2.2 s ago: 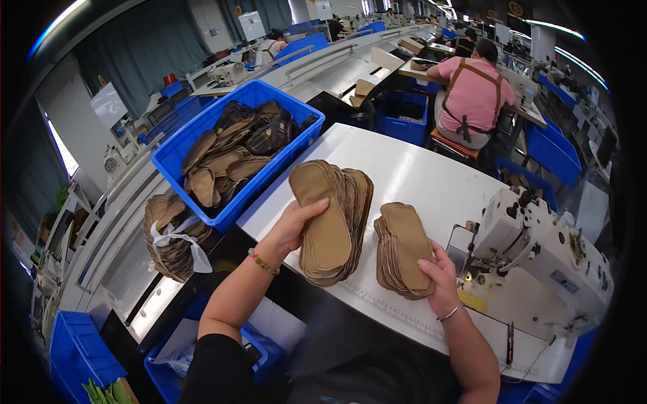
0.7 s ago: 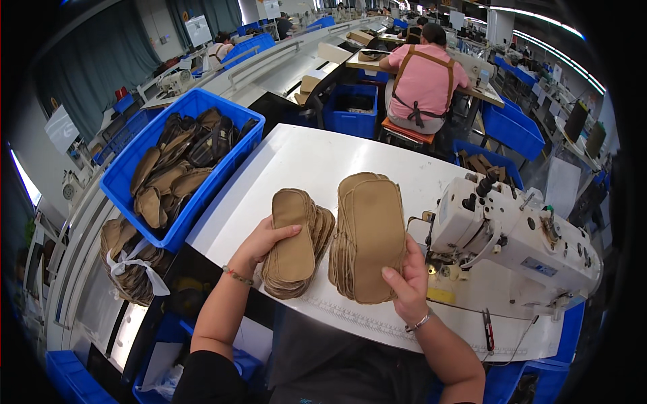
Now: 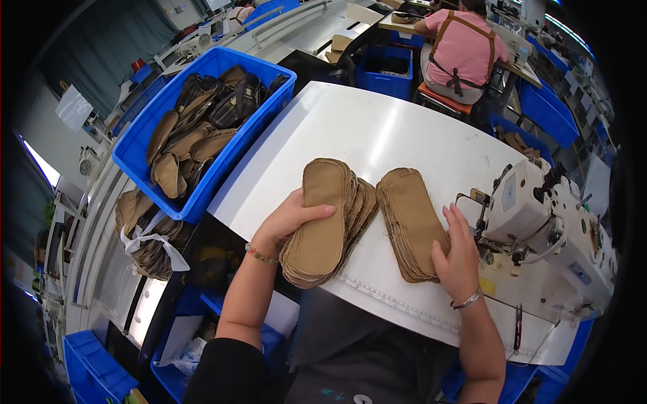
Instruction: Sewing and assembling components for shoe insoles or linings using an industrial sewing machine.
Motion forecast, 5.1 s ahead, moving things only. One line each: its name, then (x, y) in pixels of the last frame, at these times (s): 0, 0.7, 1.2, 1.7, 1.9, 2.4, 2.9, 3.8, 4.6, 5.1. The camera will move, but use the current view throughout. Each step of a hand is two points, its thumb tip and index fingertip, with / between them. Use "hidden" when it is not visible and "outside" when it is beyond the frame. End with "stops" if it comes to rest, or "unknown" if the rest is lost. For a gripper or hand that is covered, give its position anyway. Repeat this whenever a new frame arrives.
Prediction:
thick stack of tan fabric pieces: (326, 222) (330, 222) (342, 256) (332, 240) (307, 240) (299, 231) (373, 233) (408, 223) (425, 227) (419, 225)
medium stack of tan fabric pieces: (412, 224) (431, 193) (359, 185) (323, 227) (303, 235) hidden hidden hidden hidden hidden
thin bunch of tan fabric pieces: hidden hidden (396, 194) (396, 194) (396, 194) (414, 202) (369, 245) hidden hidden hidden
left hand: (336, 208)/(338, 192) (339, 208)/(339, 189) (361, 222)/(363, 191) (303, 196)/(331, 201) (299, 217)/(310, 206) (298, 214)/(306, 205) (366, 206)/(362, 192) (387, 198)/(394, 174) (376, 236)/(390, 227) (376, 255)/(389, 252)
right hand: (433, 243)/(443, 212) (436, 204)/(438, 195) (384, 209)/(375, 195) (338, 243)/(331, 239) (330, 234)/(323, 221) (401, 203)/(404, 196) (400, 231)/(381, 220) (429, 186)/(437, 170) (423, 279)/(428, 272) (410, 268)/(411, 260)

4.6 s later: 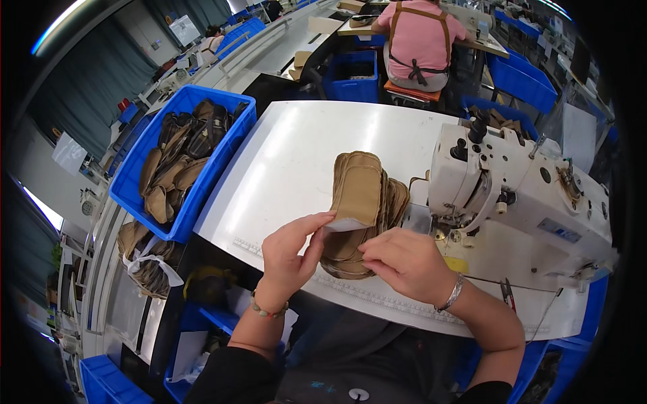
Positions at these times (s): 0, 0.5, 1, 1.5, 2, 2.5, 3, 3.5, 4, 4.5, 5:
left hand: (318, 229)/(328, 219) (325, 247)/(335, 243) (327, 237)/(329, 230) (335, 245)/(338, 238) (335, 254)/(341, 243) (340, 240)/(340, 228) (347, 251)/(349, 248) (349, 255)/(343, 247) (332, 252)/(332, 247) (345, 256)/(343, 247) (340, 247)/(341, 241)
right hand: (370, 263)/(371, 255) (358, 255)/(357, 247) (369, 251)/(369, 239) (369, 258)/(365, 251) (367, 259)/(363, 252) (378, 257)/(377, 248) (371, 248)/(367, 240) (370, 248)/(377, 245) (369, 252)/(374, 251) (367, 249)/(378, 244) (372, 249)/(382, 243)

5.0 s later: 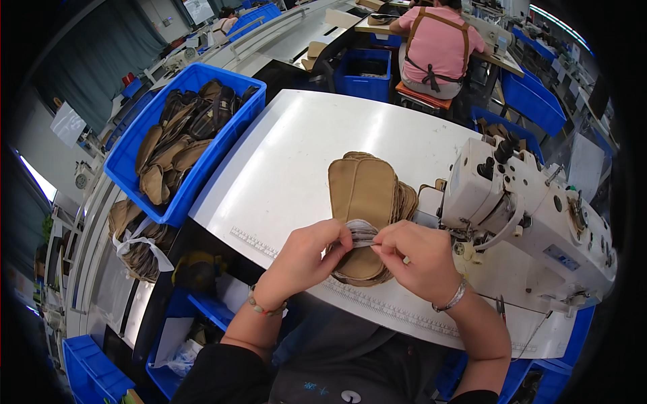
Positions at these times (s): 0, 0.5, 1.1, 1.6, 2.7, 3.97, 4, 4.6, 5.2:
left hand: (345, 248)/(346, 243) (348, 258)/(354, 257) (352, 273)/(347, 259) (340, 246)/(339, 246) (332, 247)/(337, 247) (333, 261)/(337, 255) (332, 259)/(336, 254) (332, 262)/(335, 259) (340, 274)/(351, 262)
right hand: (378, 254)/(390, 249) (377, 271)/(375, 260) (380, 256)/(369, 242) (379, 268)/(378, 258) (370, 266)/(365, 259) (369, 267)/(366, 255) (368, 266)/(366, 255) (371, 268)/(369, 261) (373, 276)/(380, 274)

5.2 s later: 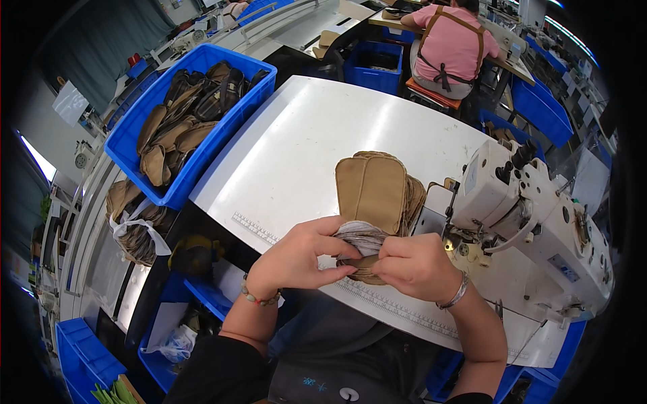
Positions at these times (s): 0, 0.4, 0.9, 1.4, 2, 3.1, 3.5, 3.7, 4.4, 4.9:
small stack of tan, white-backed fabric pieces: hidden hidden hidden hidden (281, 142) (294, 184) stops
left hand: (345, 267)/(358, 256) (342, 256)/(350, 251) (349, 263)/(356, 251) (347, 249)/(349, 225) (263, 181)/(267, 154) (367, 247)/(377, 233) (351, 236)/(360, 218) (352, 240)/(361, 224) (357, 248)/(352, 241) (356, 258)/(357, 252)
right hand: (379, 271)/(386, 270) (380, 267)/(397, 267) (380, 269)/(385, 264) (388, 257)/(390, 252) (386, 264)/(379, 257) (394, 271)/(389, 259) (373, 279)/(360, 266) (381, 270)/(369, 262) (390, 280)/(385, 273) (385, 261)/(386, 256)

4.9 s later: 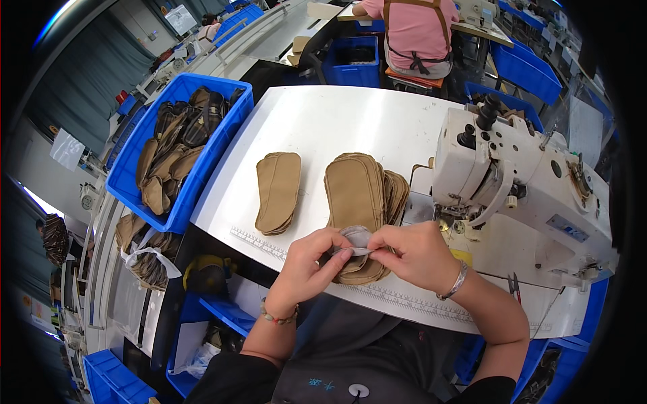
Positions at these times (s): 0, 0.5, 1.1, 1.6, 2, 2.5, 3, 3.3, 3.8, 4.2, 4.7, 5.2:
left hand: (347, 253)/(347, 247) (347, 255)/(344, 250) (345, 251)/(337, 241) (336, 252)/(348, 249) (343, 247)/(342, 243) (346, 261)/(348, 256) (340, 245)/(338, 246) (335, 250)/(343, 252) (338, 244)/(340, 245) (350, 253)/(348, 250) (337, 251)/(344, 254) (335, 246)/(339, 242)
right hand: (375, 252)/(374, 247) (371, 257)/(369, 250) (373, 252)/(377, 246) (383, 271)/(379, 264) (381, 276)/(377, 271) (376, 263)/(369, 253) (379, 254)/(377, 242) (387, 271)/(380, 265) (389, 275)/(383, 264) (384, 250)/(377, 243) (385, 266)/(378, 263) (388, 268)/(383, 264)

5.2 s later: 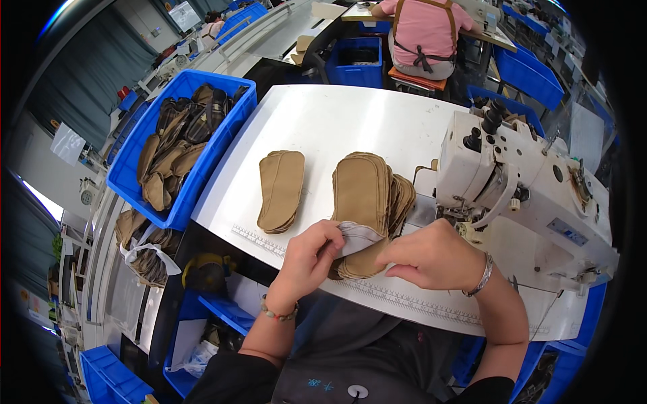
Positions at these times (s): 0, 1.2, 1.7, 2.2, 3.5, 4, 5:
small stack of tan, white-backed fabric pieces: hidden hidden hidden hidden (273, 143) (274, 179) (265, 176)
left hand: (337, 245)/(341, 242) (349, 251)/(341, 245) (352, 255)/(350, 252) (348, 253)/(352, 250) (254, 168)/(257, 151) (253, 188)/(251, 175) (290, 237)/(289, 215)
right hand: (391, 269)/(385, 264) (382, 255)/(377, 245) (378, 258)/(372, 249) (379, 263)/(373, 255) (382, 269)/(381, 265) (383, 270)/(380, 264) (385, 274)/(376, 264)

